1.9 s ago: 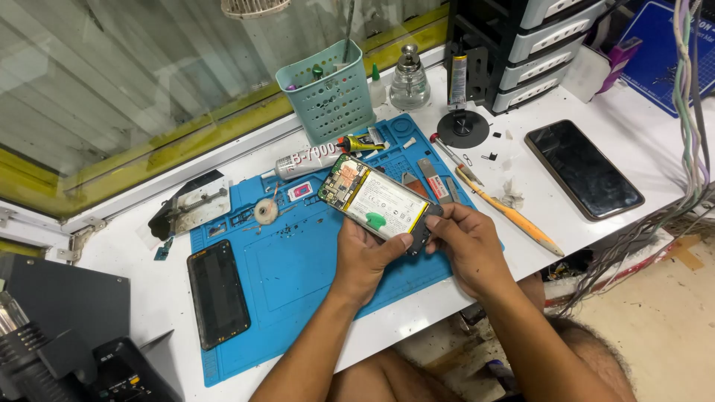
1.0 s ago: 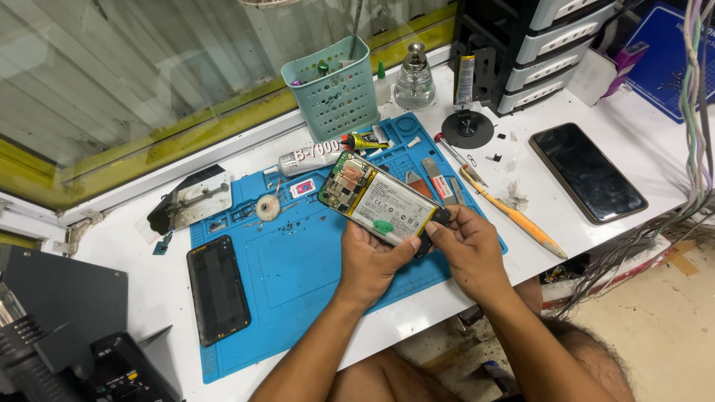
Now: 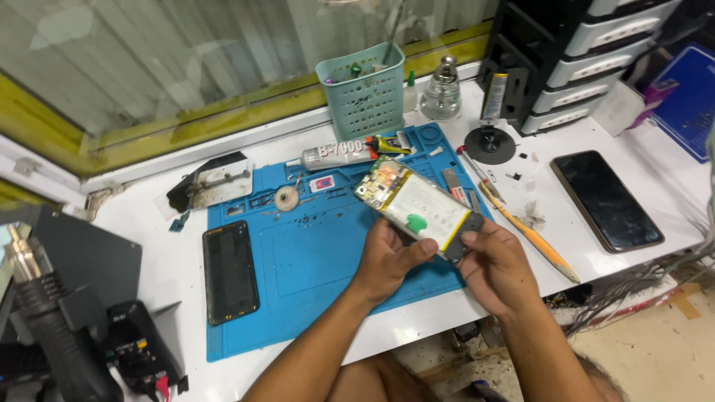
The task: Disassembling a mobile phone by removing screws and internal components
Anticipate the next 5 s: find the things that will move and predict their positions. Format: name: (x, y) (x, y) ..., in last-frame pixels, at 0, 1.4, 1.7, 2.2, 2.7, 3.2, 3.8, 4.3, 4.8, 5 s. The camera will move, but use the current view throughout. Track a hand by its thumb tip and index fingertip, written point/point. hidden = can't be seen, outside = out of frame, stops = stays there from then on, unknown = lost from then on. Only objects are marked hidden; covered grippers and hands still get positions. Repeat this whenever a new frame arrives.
opened phone with exposed battery: (419, 208) (406, 260) (406, 260) (392, 269) stops
left hand: (441, 238)/(423, 209) (401, 293)/(408, 234) (410, 297)/(410, 234) (506, 270)/(476, 186) (589, 251)/(587, 239) (590, 221)/(571, 216) (642, 259)/(576, 171) outside/(661, 281) (523, 384)/(590, 351) (409, 236)/(417, 232)
right hand: (457, 232)/(450, 219) (478, 245)/(478, 210) (529, 230)/(526, 202) (623, 211)/(532, 202) outside/(557, 247) outside/(559, 274) outside/(529, 255) outside/(602, 204) (688, 260)/(677, 216) outside

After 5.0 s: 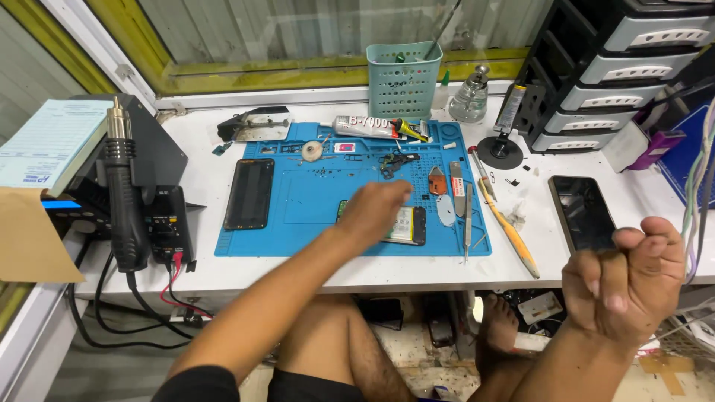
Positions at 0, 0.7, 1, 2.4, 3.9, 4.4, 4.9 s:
opened phone with exposed battery: (389, 224) (389, 224) (389, 224) (377, 216) (387, 222) stops
small black motherboard cover: (389, 169) (391, 175) (392, 178) (343, 221) (342, 215) stops
left hand: (405, 197)/(413, 197) (393, 169)/(392, 165) (396, 169)/(395, 160) (341, 212)/(347, 201) stops
right hand: (661, 242)/(652, 229) (684, 234)/(665, 228) (669, 227)/(652, 221) (352, 222)/(347, 208) (348, 236)/(344, 231) stops

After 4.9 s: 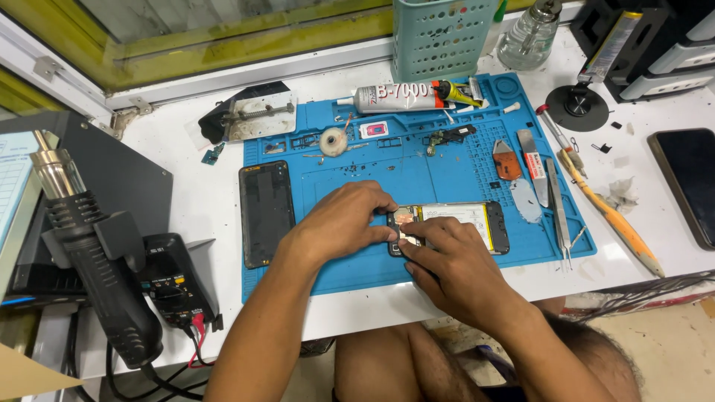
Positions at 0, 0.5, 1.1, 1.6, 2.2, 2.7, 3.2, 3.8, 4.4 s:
left hand: (390, 233)/(393, 213) (389, 220)/(393, 211) (389, 221)/(396, 215) (387, 251)/(391, 212) (390, 260)/(391, 211) (392, 261)/(392, 214) (389, 249)/(391, 214) (388, 248)/(392, 219) (397, 225)/(403, 208)
right hand: (413, 261)/(399, 248) (412, 263)/(404, 248) (416, 266)/(408, 253) (420, 268)/(412, 246) (419, 271)/(407, 251) (420, 272)/(407, 252) (417, 272)/(408, 251) (419, 270)/(407, 251) (428, 274)/(419, 245)

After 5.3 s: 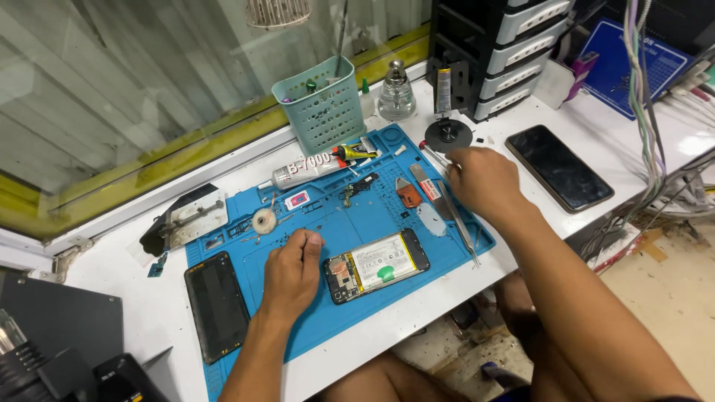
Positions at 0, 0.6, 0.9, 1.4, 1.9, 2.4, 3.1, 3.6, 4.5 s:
silver screwdriver with red cap: (438, 156) (437, 133) (462, 119) (393, 182) (352, 205) (349, 205) (351, 205) (351, 203) (375, 220)
left hand: (312, 233)/(322, 247) (310, 234)/(322, 248) (307, 232)/(318, 244) (250, 229)/(267, 220) (255, 225)/(270, 219) (255, 226)/(271, 221) (257, 227)/(272, 222) (284, 228)/(286, 219) (332, 245)/(328, 232)
right hand: (452, 172)/(451, 166) (453, 150)/(457, 140) (453, 141)/(464, 119) (389, 181)/(399, 165) (354, 204)/(364, 198) (348, 198)/(356, 195) (349, 197)/(358, 196) (349, 193)/(360, 194) (370, 219)/(382, 204)

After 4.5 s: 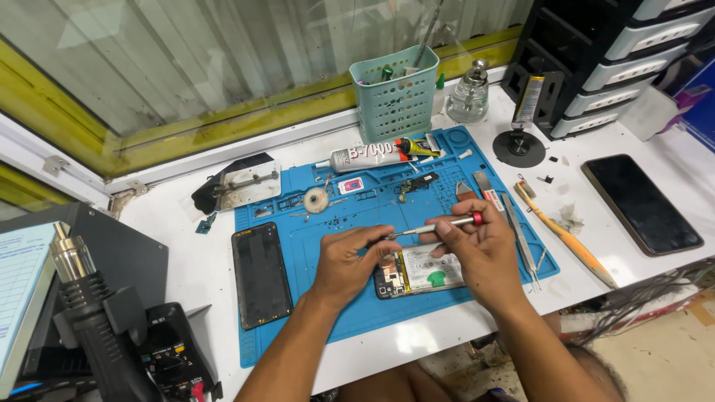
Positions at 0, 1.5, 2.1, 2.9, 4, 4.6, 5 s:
silver screwdriver with red cap: (439, 226) (441, 233) (452, 231) (450, 235) (457, 231) (427, 263) (417, 266)
left hand: (395, 243)/(393, 229) (372, 235)/(379, 246) (380, 231)/(390, 232) (386, 234)/(399, 244) (389, 241)/(407, 243) (378, 294)/(383, 249) (380, 298)/(383, 256)
right hand: (441, 224)/(454, 211) (450, 229)/(458, 219) (462, 230)/(478, 215) (456, 234)/(477, 213) (452, 235)/(494, 200) (424, 272)/(440, 226) (415, 275)/(426, 229)

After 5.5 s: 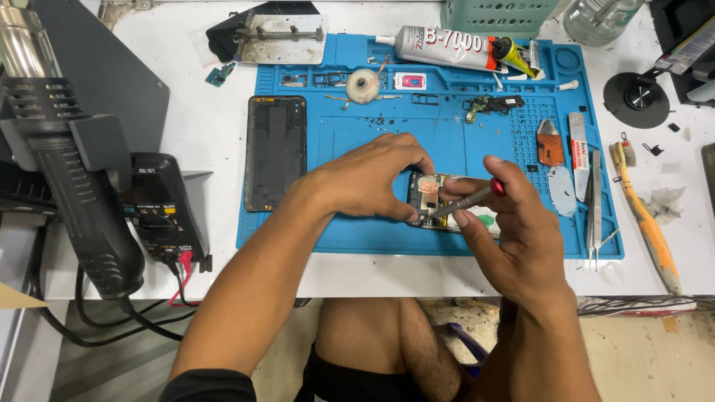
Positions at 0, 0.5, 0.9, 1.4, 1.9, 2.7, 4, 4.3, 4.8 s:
silver screwdriver with red cap: (465, 202) (463, 196) (465, 196) (460, 201) (501, 182) (534, 178) (524, 184) stops
left hand: (413, 225)/(428, 176) (411, 224)/(427, 179) (412, 222)/(428, 179) (409, 210)/(429, 178) (433, 204)/(443, 195) (446, 175)/(448, 187) (433, 185)/(446, 188) (441, 194)/(445, 192) (441, 193)/(444, 195)
right hand: (461, 218)/(489, 162) (445, 205)/(474, 166) (440, 211)/(479, 171) (451, 213)/(468, 172) (492, 193)/(540, 150) (524, 185)/(594, 149) (513, 188)/(587, 163) stops

